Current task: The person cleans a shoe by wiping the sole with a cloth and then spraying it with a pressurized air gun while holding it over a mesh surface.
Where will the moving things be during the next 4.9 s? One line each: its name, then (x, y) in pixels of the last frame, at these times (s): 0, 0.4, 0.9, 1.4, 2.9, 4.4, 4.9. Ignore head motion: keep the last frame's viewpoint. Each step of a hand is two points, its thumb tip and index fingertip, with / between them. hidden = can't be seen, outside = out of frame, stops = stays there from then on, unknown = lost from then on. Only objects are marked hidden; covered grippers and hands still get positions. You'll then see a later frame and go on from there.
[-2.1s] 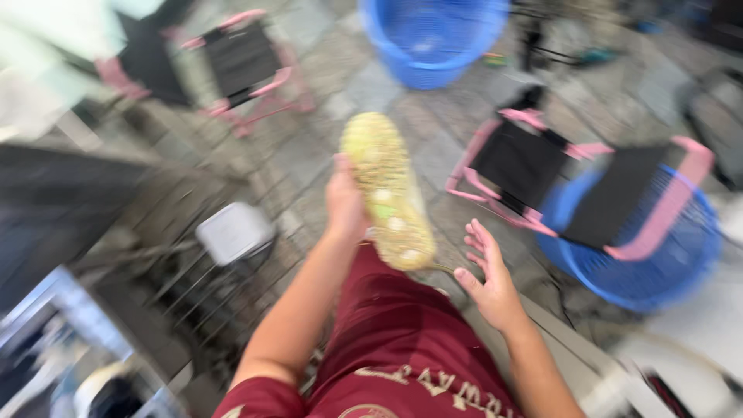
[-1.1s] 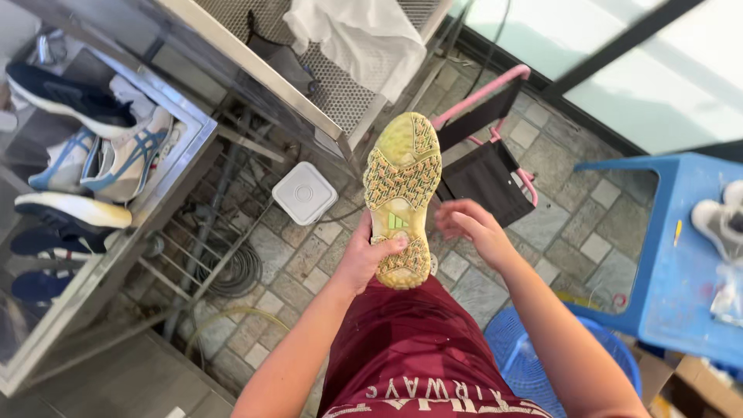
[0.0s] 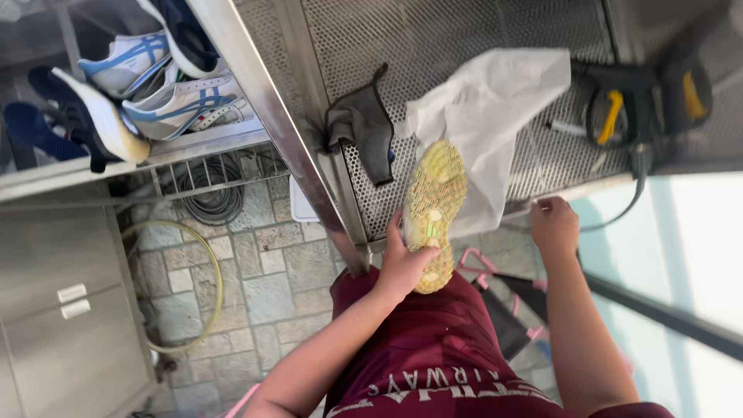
white sneaker with yellow sole: (433, 212) (402, 231) (403, 219) (401, 199) (384, 186) (368, 130) (369, 132)
black spray gun with yellow trigger: (615, 99) (615, 99) (615, 99) (615, 99) (615, 99) (506, 142) (497, 173)
white cloth: (488, 116) (488, 116) (488, 116) (459, 160) hidden hidden hidden
dark grey cloth: (362, 125) (362, 125) outside hidden hidden hidden hidden
left hand: (435, 249)/(403, 208) (408, 255)/(379, 229) (408, 244)/(373, 219) (402, 218)/(374, 195) (399, 223)/(389, 190) (380, 160)/(338, 134) (367, 144)/(338, 123)
right hand: (530, 207)/(537, 203) (352, 177)/(340, 125) outside (488, 119)/(510, 61) outside (507, 160)/(497, 166) (505, 184)/(496, 205)

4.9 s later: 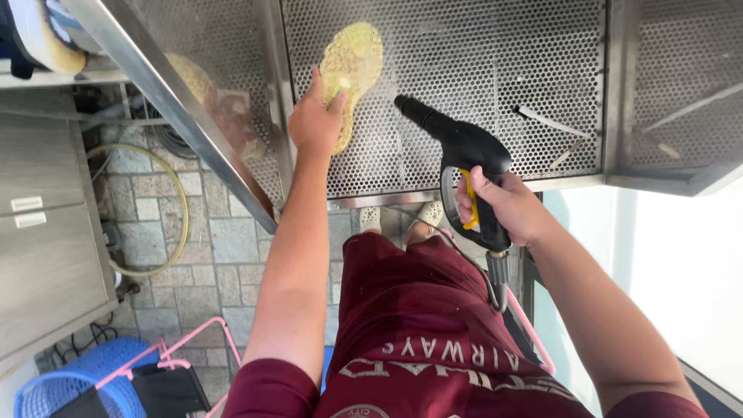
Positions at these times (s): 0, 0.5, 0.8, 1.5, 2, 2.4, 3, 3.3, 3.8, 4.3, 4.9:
white sneaker with yellow sole: (347, 81) (347, 80) (347, 80) (349, 80) (352, 80) (352, 79) (354, 79) (353, 72) (370, 67) (349, 69) (357, 69)
black spray gun with yellow trigger: (470, 153) (471, 143) (467, 136) (461, 133) (459, 131) (450, 133) (464, 130) (501, 160) (540, 217) (512, 193) (454, 147)
left hand: (343, 95)/(313, 65) (344, 97)/(314, 64) (346, 96)/(315, 65) (349, 99)/(317, 67) (350, 98)/(319, 66) (350, 98)/(320, 65) (355, 94)/(322, 65) (361, 118)/(320, 71) (379, 110)/(328, 66) (349, 114)/(310, 69) (356, 109)/(322, 64)
right hand: (477, 167)/(465, 187) (472, 157)/(467, 182) (466, 152)/(464, 176) (453, 149)/(457, 177) (453, 143)/(456, 171) (442, 147)/(449, 173) (456, 154)/(451, 166) (487, 192)/(486, 191) (523, 261)/(522, 242) (497, 230)/(497, 221) (442, 181)/(454, 190)

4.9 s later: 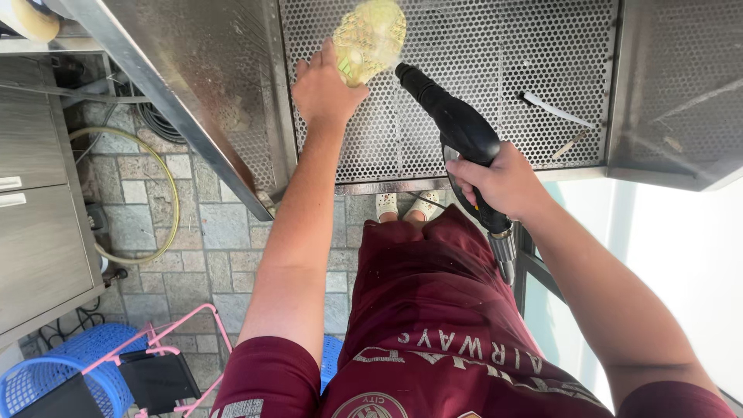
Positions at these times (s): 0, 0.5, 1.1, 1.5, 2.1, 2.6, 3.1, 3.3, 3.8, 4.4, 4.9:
white sneaker with yellow sole: (362, 49) (366, 48) (367, 52) (370, 46) (375, 56) (377, 59) (366, 84) (366, 84) (366, 84) (366, 84) (368, 62)
black spray gun with yellow trigger: (464, 131) (451, 110) (440, 103) (479, 100) (623, 79) (657, 74) (607, 91) (536, 122) (515, 144) (520, 153) (509, 152)
left hand: (360, 91)/(325, 42) (363, 89)/(328, 42) (362, 91)/(328, 44) (370, 92)/(330, 41) (363, 87)/(341, 43) (368, 107)/(356, 58) (464, 66)/(465, 37) outside (508, 19)/(497, 48) (505, 34)/(501, 62) (370, 99)/(329, 48)
right hand: (452, 166)/(463, 175) (436, 148)/(449, 164) (429, 138)/(440, 150) (460, 139)/(459, 130) (586, 116)/(565, 104) (616, 106)/(590, 93) (568, 146)/(552, 126) (515, 170)/(514, 156) (496, 190)/(499, 182) stops

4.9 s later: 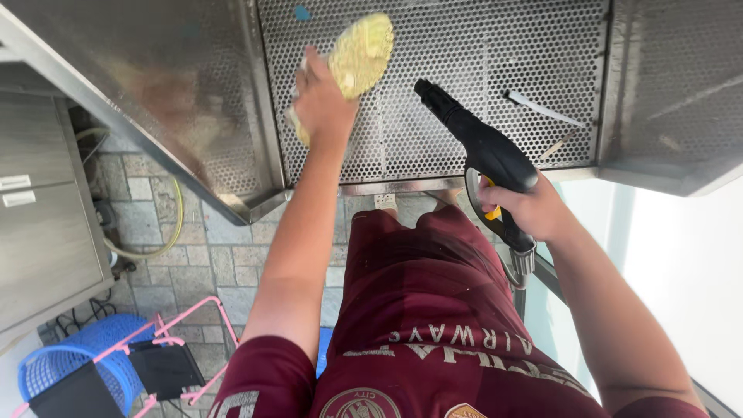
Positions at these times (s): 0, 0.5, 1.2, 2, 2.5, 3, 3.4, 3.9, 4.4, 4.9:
white sneaker with yellow sole: (352, 67) (351, 59) (355, 57) (356, 59) (356, 60) (348, 48) (362, 51) (330, 46) (336, 46) (337, 49)
black spray gun with yellow trigger: (493, 157) (470, 162) (459, 162) (449, 159) (461, 157) (520, 187) (522, 187) (508, 156) (490, 113) (480, 105)
left hand: (359, 103)/(315, 54) (353, 96)/(323, 69) (355, 94)/(328, 69) (357, 95)/(330, 71) (356, 99)/(324, 59) (360, 86)/(316, 44) (387, 85)/(328, 39) (343, 84)/(300, 51) (346, 88)/(306, 55) (347, 91)/(306, 55)
right hand: (486, 197)/(484, 188) (462, 203)/(467, 202) (450, 202)/(455, 199) (443, 200)/(449, 200) (448, 196)/(452, 193) (498, 224)/(502, 210) (499, 229)/(504, 211) (494, 198)/(489, 178) (476, 153)/(472, 144) (468, 143)/(468, 138)

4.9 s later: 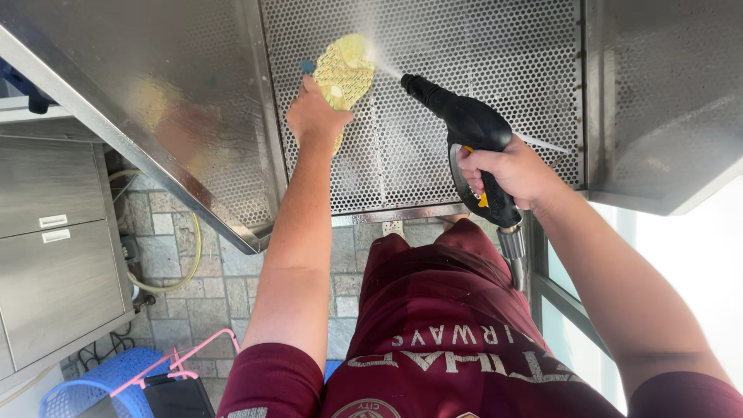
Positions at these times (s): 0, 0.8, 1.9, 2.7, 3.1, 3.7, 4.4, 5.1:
white sneaker with yellow sole: (340, 81) (343, 81) (344, 85) (346, 84) (347, 82) (352, 81) (359, 84) (362, 77)
black spray gun with yellow trigger: (474, 128) (465, 131) (453, 122) (460, 110) (457, 120) (441, 146) (468, 175) (462, 170)
left hand: (350, 119)/(312, 88) (353, 119)/(315, 89) (358, 120)/(318, 90) (358, 121)/(319, 92) (357, 119)/(319, 89) (358, 128)/(324, 87) (367, 120)/(331, 78) (371, 111)/(335, 71)
right hand: (464, 163)/(464, 159) (456, 164)/(455, 162) (444, 151)/(445, 151) (449, 140)/(450, 139) (450, 157)/(450, 154) (439, 183)/(439, 178) (462, 214)/(465, 208) (454, 207)/(456, 204)

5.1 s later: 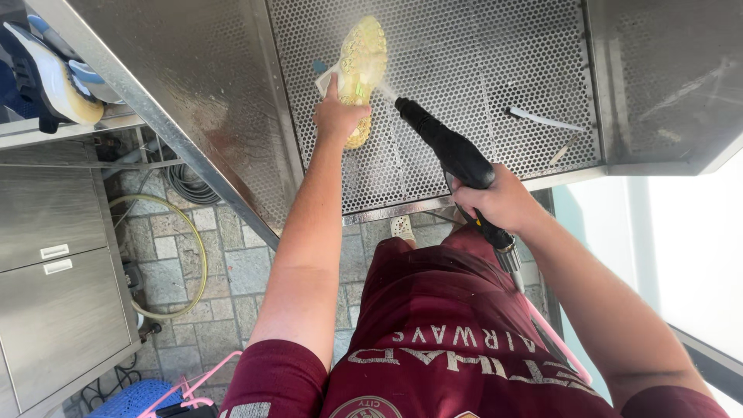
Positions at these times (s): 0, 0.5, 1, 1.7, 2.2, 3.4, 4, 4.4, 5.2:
white sneaker with yellow sole: (358, 79) (360, 79) (351, 81) (313, 121) (305, 114) (322, 74) (328, 72) stops
black spray gun with yellow trigger: (462, 160) (468, 145) (515, 157) (502, 145) (500, 144) (483, 101) (461, 116) (455, 103) (442, 96)
left hand: (368, 112)/(331, 75) (369, 113)/(332, 74) (361, 141)/(325, 91) (344, 220)/(299, 153) (334, 222)/(293, 156) (335, 97)/(302, 72) (344, 92)/(313, 70) (345, 91)/(309, 67) (346, 92)/(315, 70)
right hand: (457, 198)/(459, 195) (460, 184)/(459, 177) (500, 189)/(501, 174) (495, 177)/(491, 163) (490, 174)/(488, 163) (483, 121)/(471, 140) (463, 128)/(450, 157) (452, 109)/(445, 140) (437, 104)/(436, 134)

